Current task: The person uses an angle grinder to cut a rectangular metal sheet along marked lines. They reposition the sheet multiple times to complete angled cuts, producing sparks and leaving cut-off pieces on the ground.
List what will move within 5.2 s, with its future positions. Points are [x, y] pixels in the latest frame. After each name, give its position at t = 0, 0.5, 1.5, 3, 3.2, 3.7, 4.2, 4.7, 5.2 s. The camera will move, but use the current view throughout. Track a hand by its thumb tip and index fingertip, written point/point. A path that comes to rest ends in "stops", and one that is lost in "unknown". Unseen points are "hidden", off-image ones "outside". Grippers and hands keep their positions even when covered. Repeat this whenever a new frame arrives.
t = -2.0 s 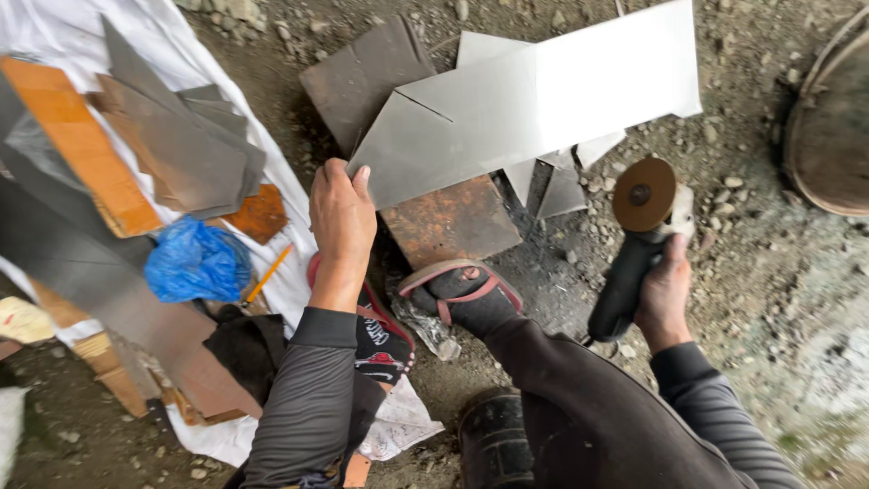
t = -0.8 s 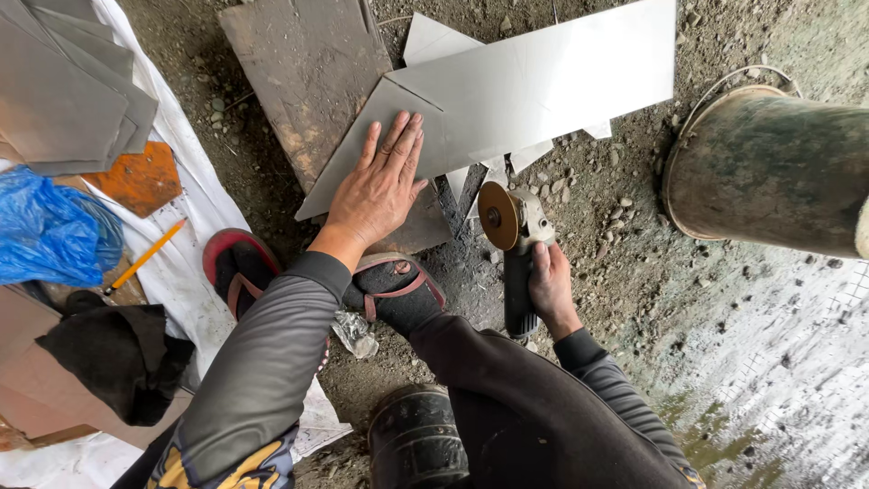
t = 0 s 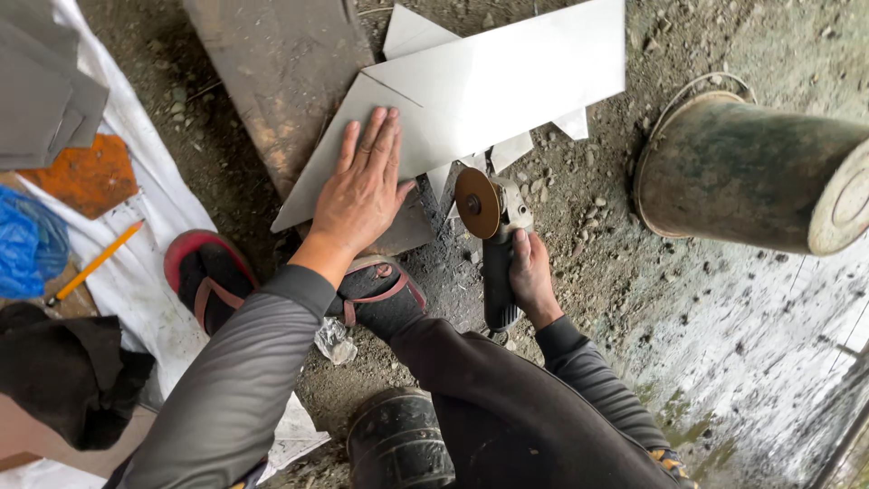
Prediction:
angle grinder: [498, 240] [497, 243] [481, 228] [482, 219] [482, 217] [485, 227] [488, 231] [481, 230] [480, 227]
left hand: [412, 184]/[395, 121] [384, 173]/[395, 123] [388, 178]/[402, 128] [393, 177]/[405, 128] [389, 177]/[405, 129] [387, 184]/[398, 137] [408, 208]/[401, 146] [413, 217]/[401, 145] [412, 216]/[401, 144]
right hand: [520, 229]/[505, 231] [520, 231]/[504, 232] [499, 215]/[487, 212] [501, 208]/[488, 214] [501, 208]/[489, 213] [508, 222]/[494, 217] [508, 223]/[498, 230] [500, 220]/[493, 225] [499, 221]/[493, 220]

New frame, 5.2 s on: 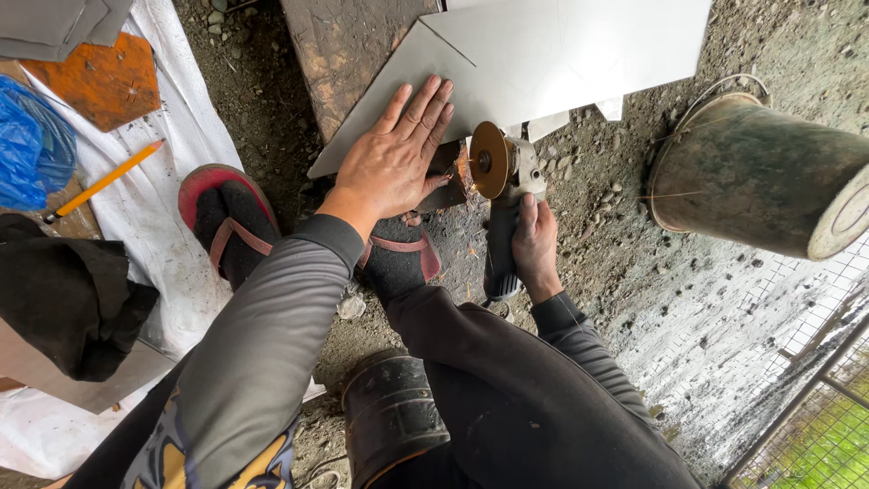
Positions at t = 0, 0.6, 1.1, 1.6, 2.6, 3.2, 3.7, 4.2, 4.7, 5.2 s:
angle grinder: [506, 202] [506, 197] [510, 192] [510, 188] [509, 186] [511, 180] [512, 170] [514, 163] [514, 153] [516, 145]
left hand: [448, 181]/[450, 102] [449, 180]/[450, 103] [443, 169]/[449, 106] [436, 162]/[447, 107] stops
right hand: [531, 198]/[517, 198] [529, 195]/[514, 196] [531, 190]/[518, 200] [532, 185]/[516, 195] [532, 184]/[517, 194] [534, 179]/[520, 199] [536, 168]/[520, 186] [538, 161]/[524, 180] [537, 151]/[521, 173] [539, 143]/[519, 162]

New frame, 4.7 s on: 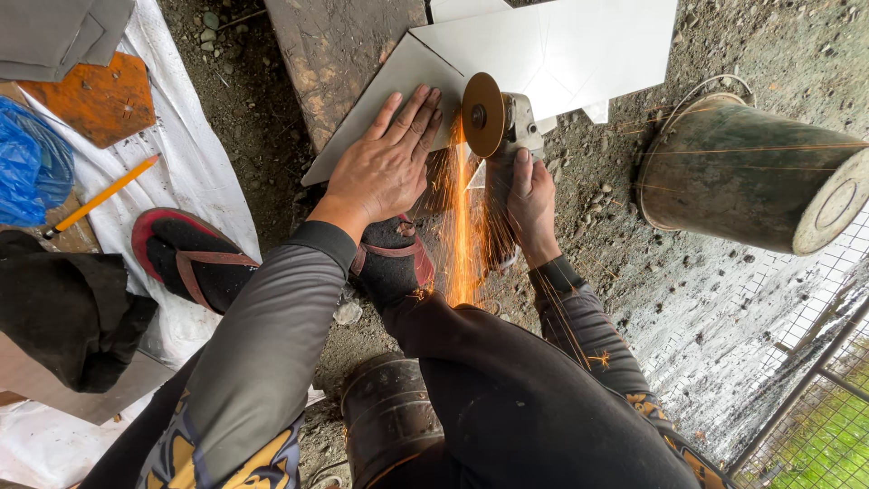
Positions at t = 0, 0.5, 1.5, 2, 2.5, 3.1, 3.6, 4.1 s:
angle grinder: [502, 153] [503, 145] [504, 131] [505, 130] [501, 164] [497, 196] [499, 181] [500, 174]
right hand: [524, 151]/[510, 173] [526, 143]/[507, 162] [528, 129]/[510, 153] [527, 127]/[511, 150] [525, 163]/[510, 175] [516, 186]/[507, 195] [519, 177]/[508, 193] [520, 169]/[509, 188]

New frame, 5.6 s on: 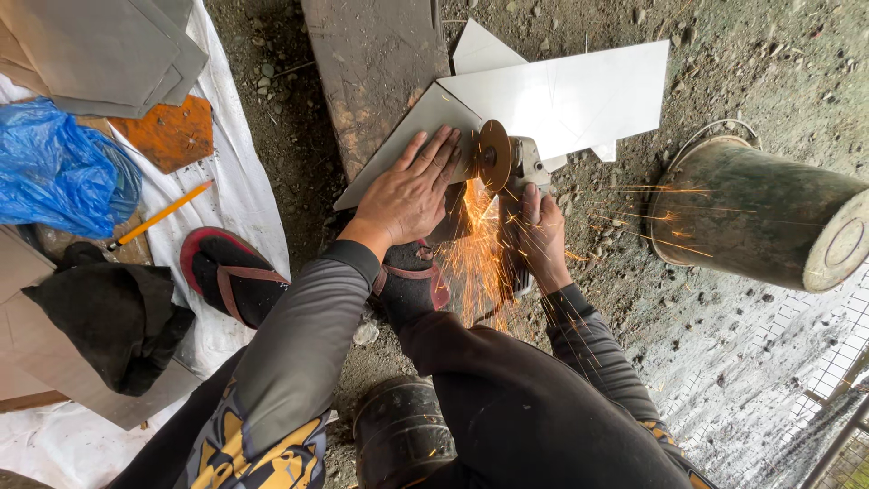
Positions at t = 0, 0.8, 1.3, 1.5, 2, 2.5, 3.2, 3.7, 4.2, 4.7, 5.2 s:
angle grinder: [513, 194] [509, 180] [511, 178] [506, 187] [510, 215] [499, 235] [523, 243] [522, 280] [537, 269] [529, 262] [517, 257]
long silver metal sheet: [538, 109] [552, 96] [564, 93] [586, 91] [586, 91] [586, 91] [586, 91] [586, 91] [619, 107] [533, 94] [493, 111]
kite-shaped metal piece: hidden hidden [424, 126] [425, 126] [428, 115] [380, 117] [211, 92] [94, 65] stops
left hand: [446, 196]/[455, 150] [444, 191]/[455, 141] [445, 190]/[452, 145] [445, 190]/[453, 143] [353, 172]/[314, 138] [277, 162]/[279, 165] [95, 45]/[124, 63] [361, 38]/[358, 11] [497, 91]/[487, 88] [366, 122]/[358, 131] [357, 168]/[330, 169]
right hand: [533, 188]/[522, 207] [528, 172]/[517, 195] [526, 170]/[512, 186] [529, 172]/[516, 185] [545, 212]/[512, 212] [532, 239]/[506, 241] [545, 241]/[527, 243] [553, 270]/[529, 270] [572, 267]/[535, 261] [562, 263]/[530, 257] [545, 253]/[522, 251]

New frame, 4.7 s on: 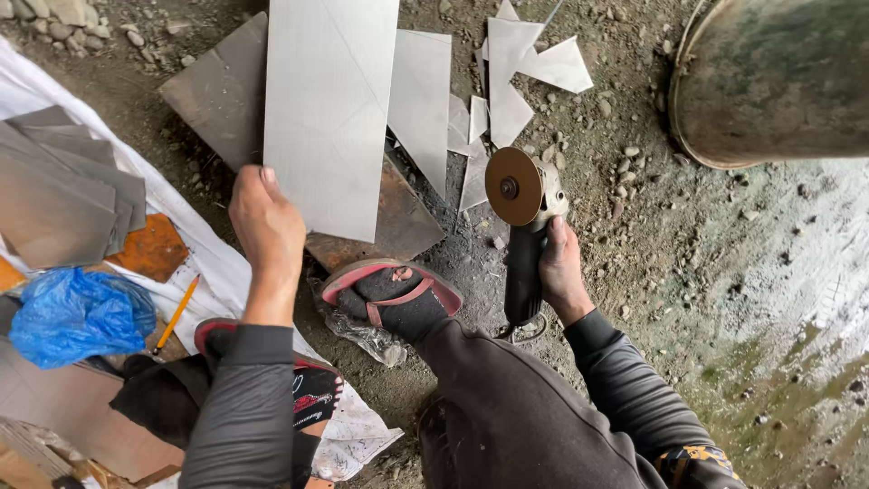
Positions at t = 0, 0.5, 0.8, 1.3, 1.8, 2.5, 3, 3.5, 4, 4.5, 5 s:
angle grinder: [525, 227] [511, 226] [503, 217] [491, 208] [478, 198] [473, 194] [475, 179] [465, 176] [462, 172] stops
long silver metal sheet: [329, 109] [305, 145] [276, 150] [240, 185] [232, 207] [240, 204] [235, 225] [253, 236] [259, 231] [253, 222] [245, 224]
left hand: [270, 171]/[271, 180] [292, 214]/[271, 224] [306, 214]/[285, 225] [305, 214]/[283, 220] [307, 211]/[280, 222] [313, 210]/[288, 223] [313, 209]/[289, 222] [317, 205]/[293, 214] [318, 200]/[291, 209] stops
right hand: [559, 219]/[530, 217] [536, 214]/[519, 214] [525, 207]/[512, 207] [504, 195]/[505, 197] [484, 194]/[490, 184] [477, 184]/[486, 175] [484, 172]/[495, 178] [476, 170]/[477, 172] [470, 168]/[477, 164] [465, 169]/[472, 172] [466, 163]/[479, 174]

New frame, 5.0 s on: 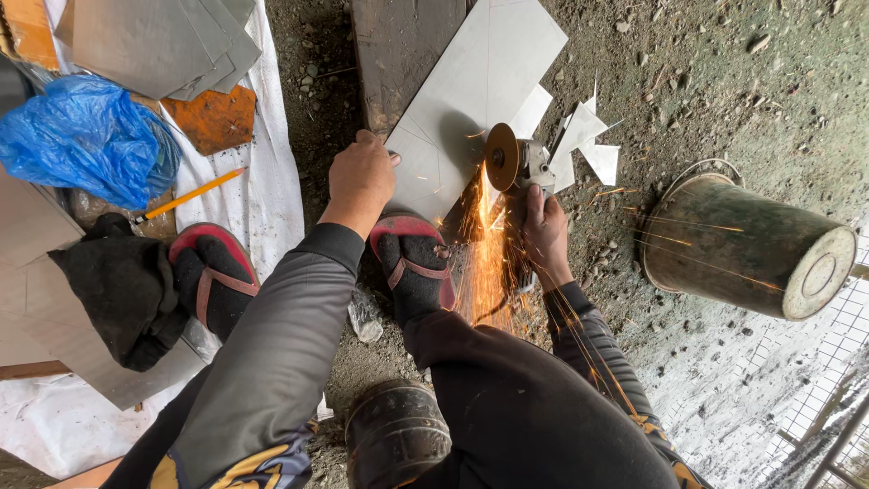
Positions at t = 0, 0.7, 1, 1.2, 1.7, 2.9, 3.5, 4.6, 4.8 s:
angle grinder: [517, 193] [517, 190] [516, 188] [516, 189] [517, 189] [516, 183] [515, 180] [516, 167] [516, 167]
right hand: [536, 188]/[525, 206] [535, 184]/[523, 197] [534, 183]/[524, 198] [533, 183]/[525, 199] [534, 181]/[523, 195] [532, 174]/[527, 191] [531, 171]/[526, 188] [534, 158]/[526, 179] [534, 157]/[527, 173]

